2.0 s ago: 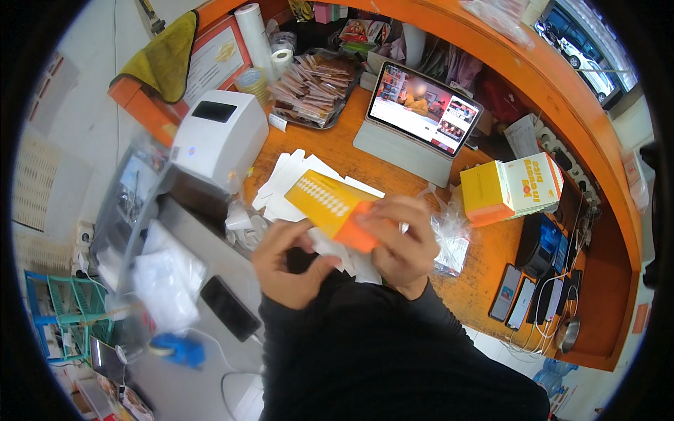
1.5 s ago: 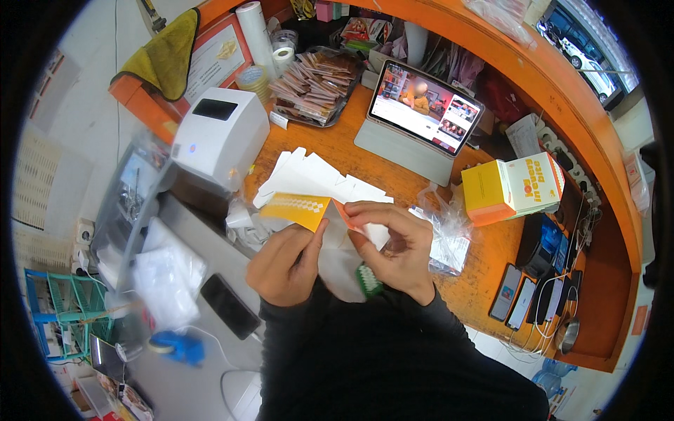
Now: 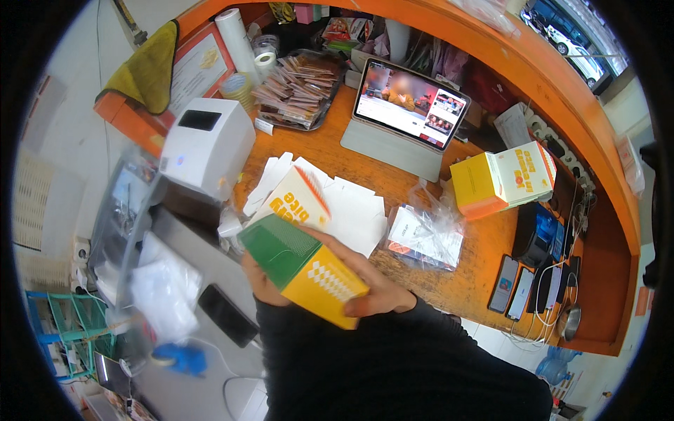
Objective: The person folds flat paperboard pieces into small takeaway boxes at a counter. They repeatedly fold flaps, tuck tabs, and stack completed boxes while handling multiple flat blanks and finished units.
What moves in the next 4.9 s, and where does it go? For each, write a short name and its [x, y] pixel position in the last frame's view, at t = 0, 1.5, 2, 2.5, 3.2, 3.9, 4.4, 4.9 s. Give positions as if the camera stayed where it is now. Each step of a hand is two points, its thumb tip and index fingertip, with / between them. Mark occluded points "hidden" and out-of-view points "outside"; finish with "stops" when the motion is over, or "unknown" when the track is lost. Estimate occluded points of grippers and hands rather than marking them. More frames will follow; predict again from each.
yellow, orange and green takeaway box: [297, 253] [499, 179] [482, 191] [501, 180] stops
bunch of flat paperboard box blanks: [332, 205] [332, 205] [332, 205] [332, 205] [309, 223] [318, 251] [289, 297] [383, 275]
left hand: [298, 240]/[279, 198] [311, 219]/[278, 188] [321, 226]/[297, 193] [316, 245]/[299, 225] [300, 242]/[271, 230] [297, 271]/[284, 259] [244, 341]/[262, 273] [393, 303]/[354, 282]
right hand: [342, 315]/[302, 234] [491, 179]/[507, 157] [502, 174]/[500, 165] [469, 163]/[476, 152] [337, 225]/[347, 205] [360, 240]/[361, 220] [328, 325]/[322, 308] [429, 247]/[388, 231]

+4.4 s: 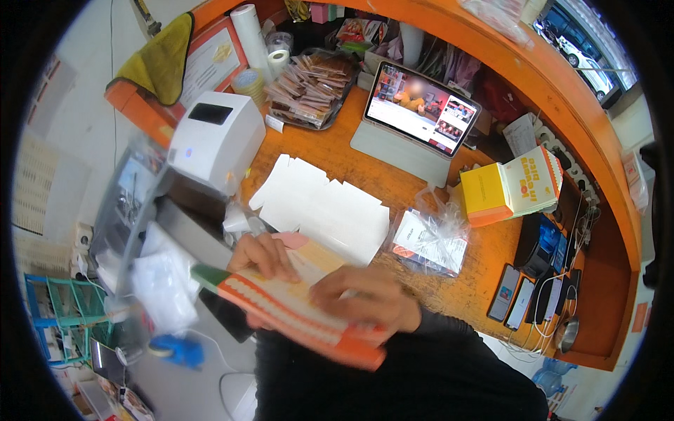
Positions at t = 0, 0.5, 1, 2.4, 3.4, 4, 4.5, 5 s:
bunch of flat paperboard box blanks: [295, 295] [392, 274] [332, 247] [344, 245] [331, 223] [334, 217] [330, 257] [330, 262]
left hand: [248, 336]/[269, 269] [397, 305]/[360, 282] [299, 256]/[287, 234] [303, 254]/[302, 254] [313, 244]/[294, 234] [316, 261]/[299, 233] [304, 240]/[299, 231] [307, 239]/[301, 236]
right hand: [331, 324]/[326, 307] [435, 252]/[396, 234] [381, 238]/[388, 216] [366, 244]/[361, 216] [347, 243]/[344, 221] [358, 216]/[359, 184] [352, 257]/[349, 241] [349, 264]/[351, 243]

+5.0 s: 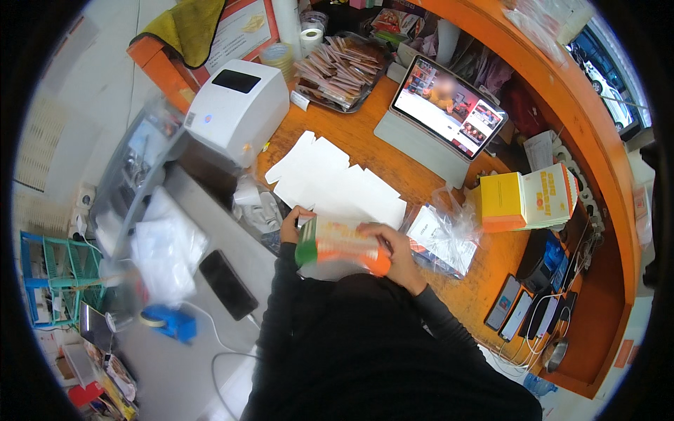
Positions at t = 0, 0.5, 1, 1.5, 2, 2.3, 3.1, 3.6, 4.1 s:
bunch of flat paperboard box blanks: [340, 247] [331, 203] [332, 185] [328, 155] [361, 159] [366, 158] [361, 157] [302, 182] [305, 187]
left hand: [318, 221]/[312, 217] [312, 215]/[305, 211] [324, 216]/[328, 205] [337, 240]/[320, 200] [347, 253]/[338, 206] [357, 231]/[328, 202] [338, 296]/[346, 209] [300, 284]/[297, 222] [300, 202]/[275, 180]
right hand: [361, 251]/[365, 230] [359, 229]/[377, 208] [364, 231]/[364, 212] [371, 207]/[366, 206] [395, 188]/[382, 199] [383, 208]/[374, 202] [383, 219]/[382, 197] [352, 259]/[375, 242] [378, 263]/[373, 212]

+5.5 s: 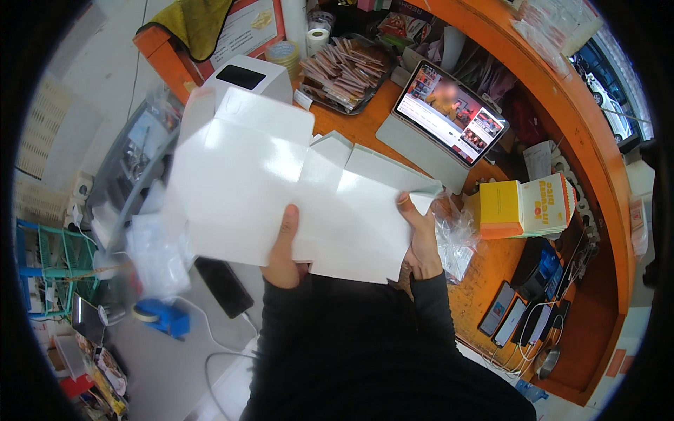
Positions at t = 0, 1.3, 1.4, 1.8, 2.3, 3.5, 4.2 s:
bunch of flat paperboard box blanks: [300, 189] [399, 240] [335, 193] [401, 221] [346, 195] [312, 202] [305, 184]
left hand: [291, 205]/[280, 190] [376, 251]/[370, 221] [346, 233]/[334, 214] [356, 240]/[338, 205] [274, 206]/[297, 190] [320, 226]/[289, 195] [307, 223]/[300, 210]
right hand: [404, 198]/[397, 187] [407, 190]/[392, 186] [403, 192]/[398, 187] [396, 214]/[392, 199] [411, 190]/[409, 180] [363, 271]/[357, 271] [356, 233]/[365, 205]

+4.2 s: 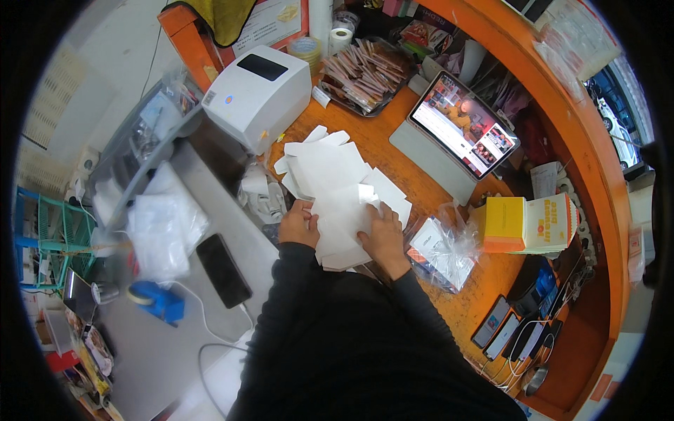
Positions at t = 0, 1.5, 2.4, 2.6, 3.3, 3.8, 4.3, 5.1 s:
printed paperboard box blank: [339, 205] [343, 243] [393, 228] [399, 223] [366, 227] [343, 216] [341, 198] [375, 204]
left hand: [314, 220]/[308, 206] [353, 250]/[368, 218] [357, 235]/[348, 231] [373, 231]/[368, 219] [322, 199]/[306, 180] [344, 228]/[343, 210] [356, 235]/[349, 215] [351, 242]/[351, 198]
right hand: [361, 234]/[373, 207] [405, 250]/[402, 225] [360, 241]/[376, 208] [360, 240]/[372, 200] [409, 231]/[414, 212] [380, 261]/[379, 246] [362, 241]/[360, 225] [394, 233]/[404, 195]

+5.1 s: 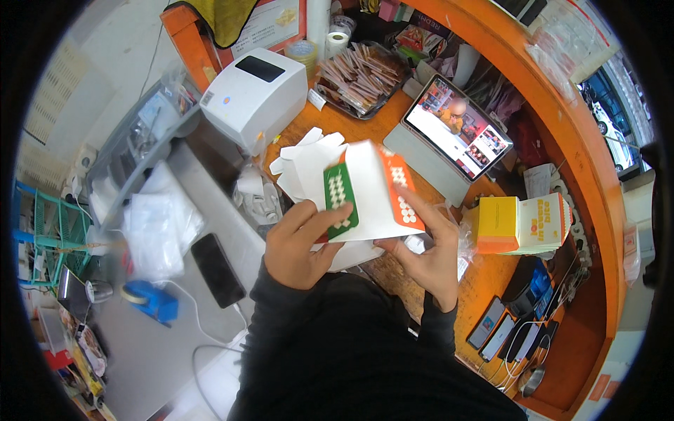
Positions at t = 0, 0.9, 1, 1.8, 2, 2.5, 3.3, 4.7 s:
printed paperboard box blank: [369, 200] [383, 205] [391, 206] [437, 248] [432, 263] [416, 259] [433, 240] [412, 265]
left hand: [345, 239]/[345, 193] [362, 238]/[359, 223] [359, 236]/[354, 227] [377, 247]/[377, 231] [370, 247]/[374, 232] [372, 244]/[372, 236] [378, 252]/[381, 239] [360, 235]/[351, 224]
right hand: [388, 229]/[397, 192] [400, 230]/[405, 217] [400, 231]/[404, 219] [389, 240]/[396, 221] [377, 245]/[382, 224] [350, 255]/[348, 231] [398, 249]/[403, 220] [379, 245]/[383, 224]

